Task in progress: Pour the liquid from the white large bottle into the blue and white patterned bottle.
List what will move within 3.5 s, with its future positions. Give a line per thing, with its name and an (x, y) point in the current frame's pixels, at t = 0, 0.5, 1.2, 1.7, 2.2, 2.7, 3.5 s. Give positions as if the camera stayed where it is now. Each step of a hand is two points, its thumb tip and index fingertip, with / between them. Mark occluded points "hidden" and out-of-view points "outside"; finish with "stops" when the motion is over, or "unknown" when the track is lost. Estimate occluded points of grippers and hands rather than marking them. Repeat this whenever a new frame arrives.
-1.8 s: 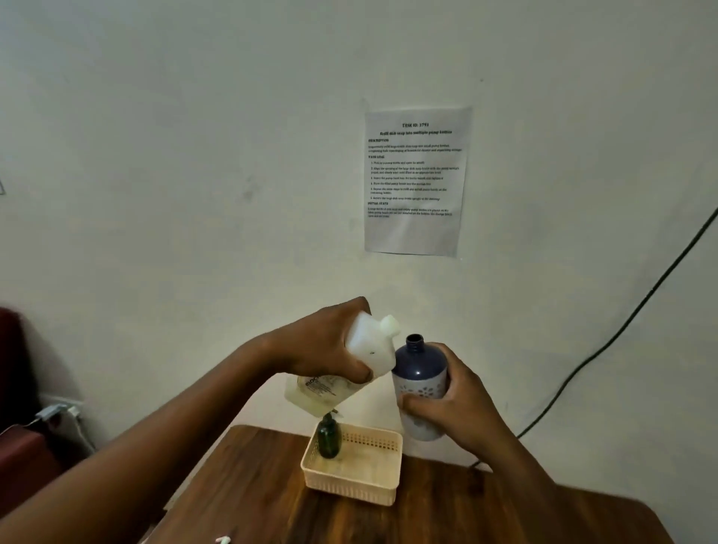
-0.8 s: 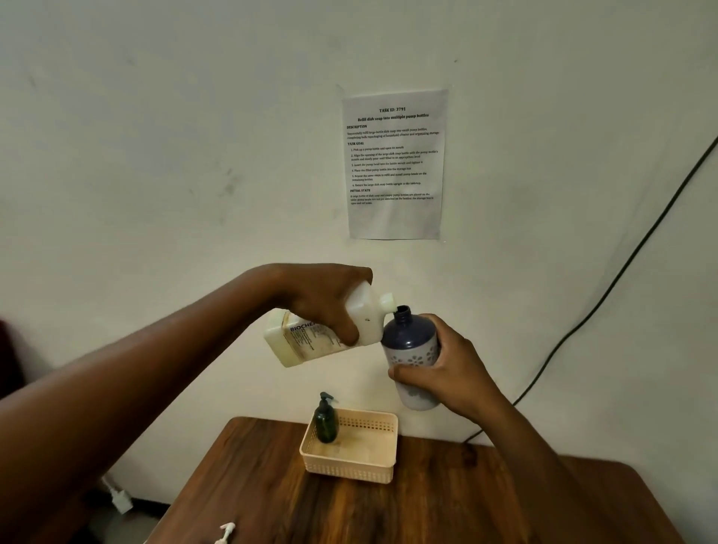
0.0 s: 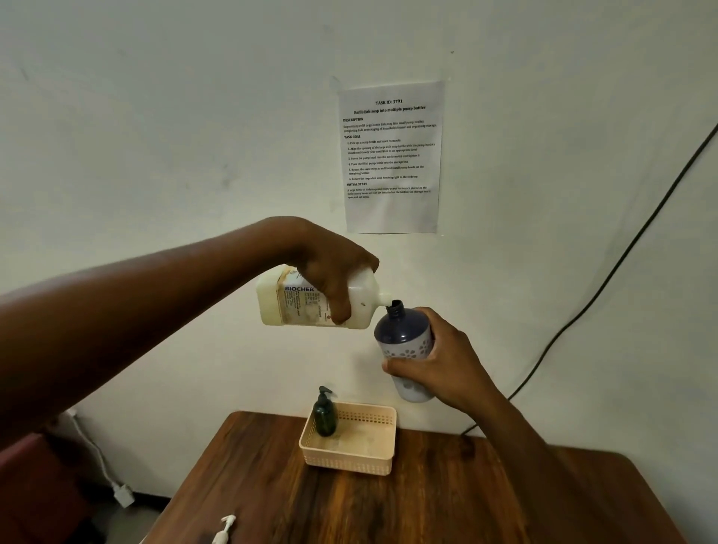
large white bottle: (320, 297) (322, 290) (321, 285) (318, 284) stops
left hand: (342, 322)/(359, 287) (339, 315)/(357, 285) (338, 311)/(357, 282) stops

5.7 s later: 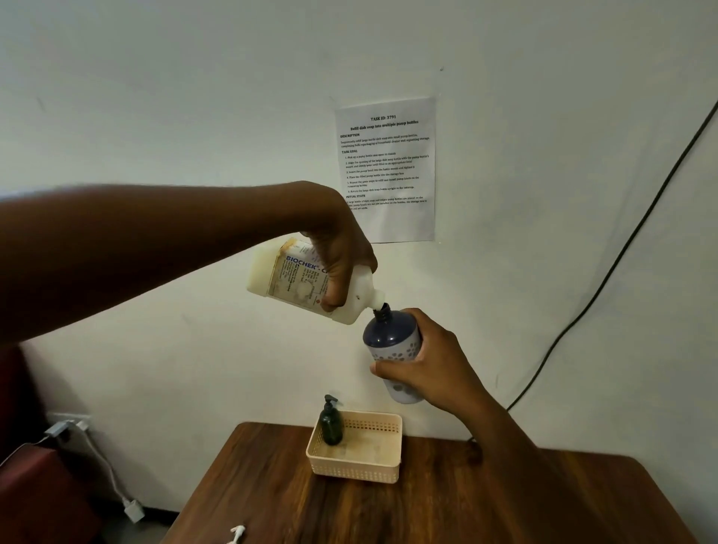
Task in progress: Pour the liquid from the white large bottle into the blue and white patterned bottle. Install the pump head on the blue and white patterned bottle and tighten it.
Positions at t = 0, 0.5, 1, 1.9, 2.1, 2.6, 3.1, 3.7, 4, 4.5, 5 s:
large white bottle: hidden hidden (302, 290) (258, 424) (248, 459) (247, 530) outside stops
blue and white patterned bottle: (395, 354) (393, 354) (385, 351) (319, 401) (302, 426) (284, 462) (283, 463) (356, 455) (447, 473) (523, 517) (514, 513)
right hand: (371, 361)/(393, 316) (373, 359)/(391, 321) (361, 356)/(382, 314) (295, 417)/(321, 367) (275, 447)/(304, 395) (258, 485)/(286, 433) (258, 487)/(285, 436) (331, 473)/(359, 427) (422, 490)/(450, 447) (496, 533)/(524, 489) (486, 531)/(514, 484)

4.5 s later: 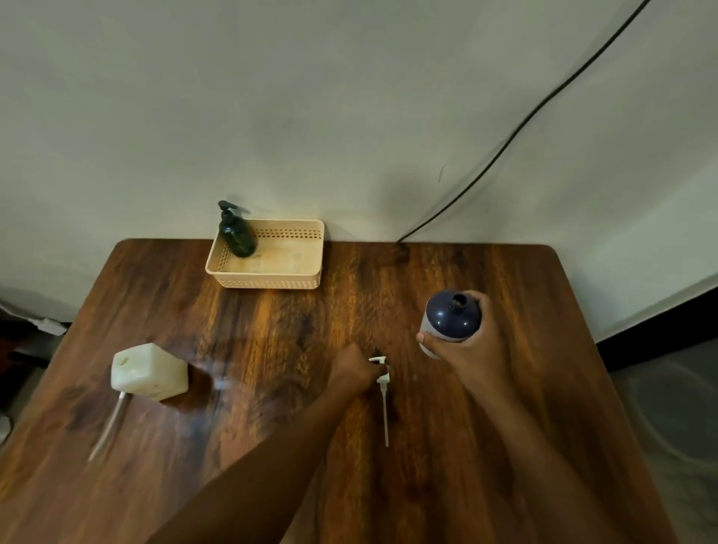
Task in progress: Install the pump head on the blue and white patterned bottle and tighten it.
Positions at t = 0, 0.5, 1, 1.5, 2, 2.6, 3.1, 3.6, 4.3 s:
blue and white patterned bottle: (450, 322) (440, 319) (330, 249) (56, 146) outside outside outside outside outside
white pump head with short straight tube: (384, 379) (382, 368) (250, 266) outside hidden hidden hidden hidden hidden
left hand: (384, 366)/(370, 359) (386, 365)/(372, 350) (281, 264)/(269, 273) outside unknown
right hand: (417, 339)/(456, 294) (407, 337)/(446, 290) (296, 277)/(333, 212) outside/(29, 51) outside outside outside outside outside

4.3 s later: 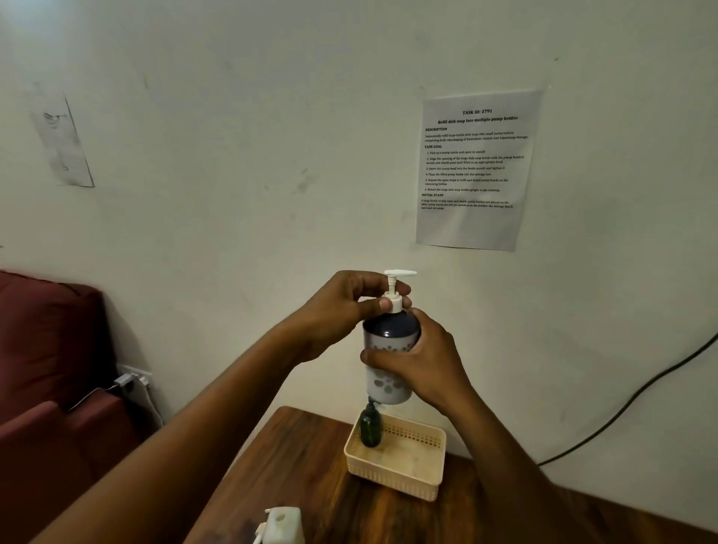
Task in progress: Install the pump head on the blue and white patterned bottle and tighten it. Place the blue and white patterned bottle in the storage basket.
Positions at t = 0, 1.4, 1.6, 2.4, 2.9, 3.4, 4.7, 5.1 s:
blue and white patterned bottle: (390, 356) (415, 360) (416, 366) (401, 384) (396, 410) (390, 428) (389, 435) (389, 435)
white pump head with short straight tube: (393, 295) (413, 310) (416, 321) (405, 361) (400, 399) (394, 420) (392, 412) (392, 412)
left hand: (393, 298)/(407, 292) (374, 312)/(362, 275) (371, 327)/(357, 287) (366, 370)/(358, 339) (367, 396)/(359, 367) (368, 412)/(359, 384) (299, 473)/(281, 427) (252, 508)/(234, 468)
right hand: (362, 352)/(390, 312) (387, 362)/(412, 322) (390, 368)/(415, 331) (384, 390)/(405, 362) (381, 421)/(400, 393) (379, 438)/(396, 413) (310, 484)/(346, 420) (273, 532)/(304, 453)

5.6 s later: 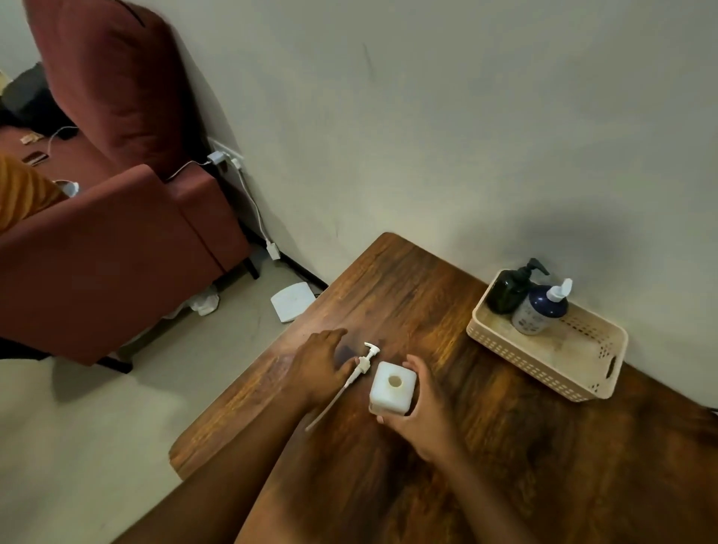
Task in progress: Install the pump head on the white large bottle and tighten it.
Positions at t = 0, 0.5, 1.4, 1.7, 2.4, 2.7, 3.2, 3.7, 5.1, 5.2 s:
large white bottle: (393, 390) (397, 386) (635, 390) outside outside outside outside outside hidden hidden
white pump head with long curved tube: (362, 365) (369, 355) (595, 279) hidden hidden hidden hidden hidden hidden hidden
left hand: (360, 358)/(348, 329) (374, 364)/(370, 356) (611, 288)/(580, 273) outside unknown
right hand: (372, 415)/(408, 356) (376, 402)/(406, 364) (628, 423)/(709, 343) outside outside outside unknown

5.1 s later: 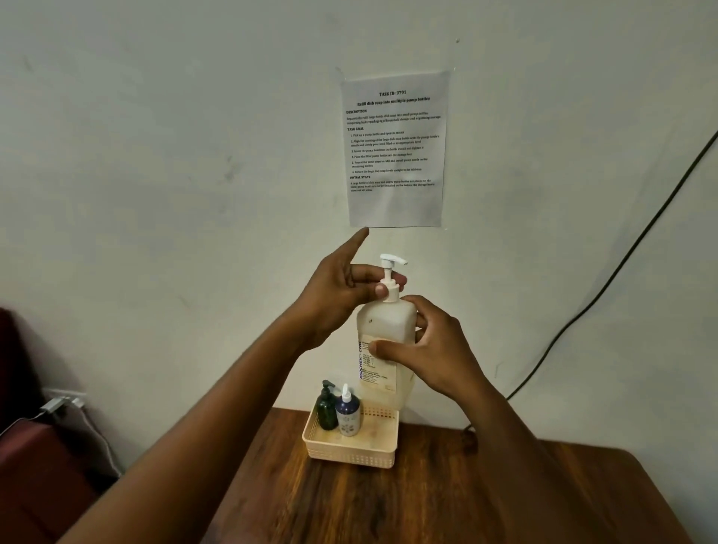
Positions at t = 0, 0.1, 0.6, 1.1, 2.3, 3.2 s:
large white bottle: (386, 352) (387, 348) (396, 344) (409, 347) (444, 387) (436, 413)
white pump head with long curved tube: (389, 283) (390, 277) (397, 275) (410, 281) (445, 359) (439, 398)
left hand: (385, 289)/(363, 232) (389, 286)/(371, 230) (386, 277)/(382, 232) (407, 284)/(400, 259) (419, 385)/(408, 350) (408, 409)/(400, 380)
right hand: (371, 342)/(393, 302) (373, 337)/(394, 299) (380, 333)/(402, 291) (395, 342)/(415, 300) (437, 394)/(446, 360) (436, 424)/(444, 396)

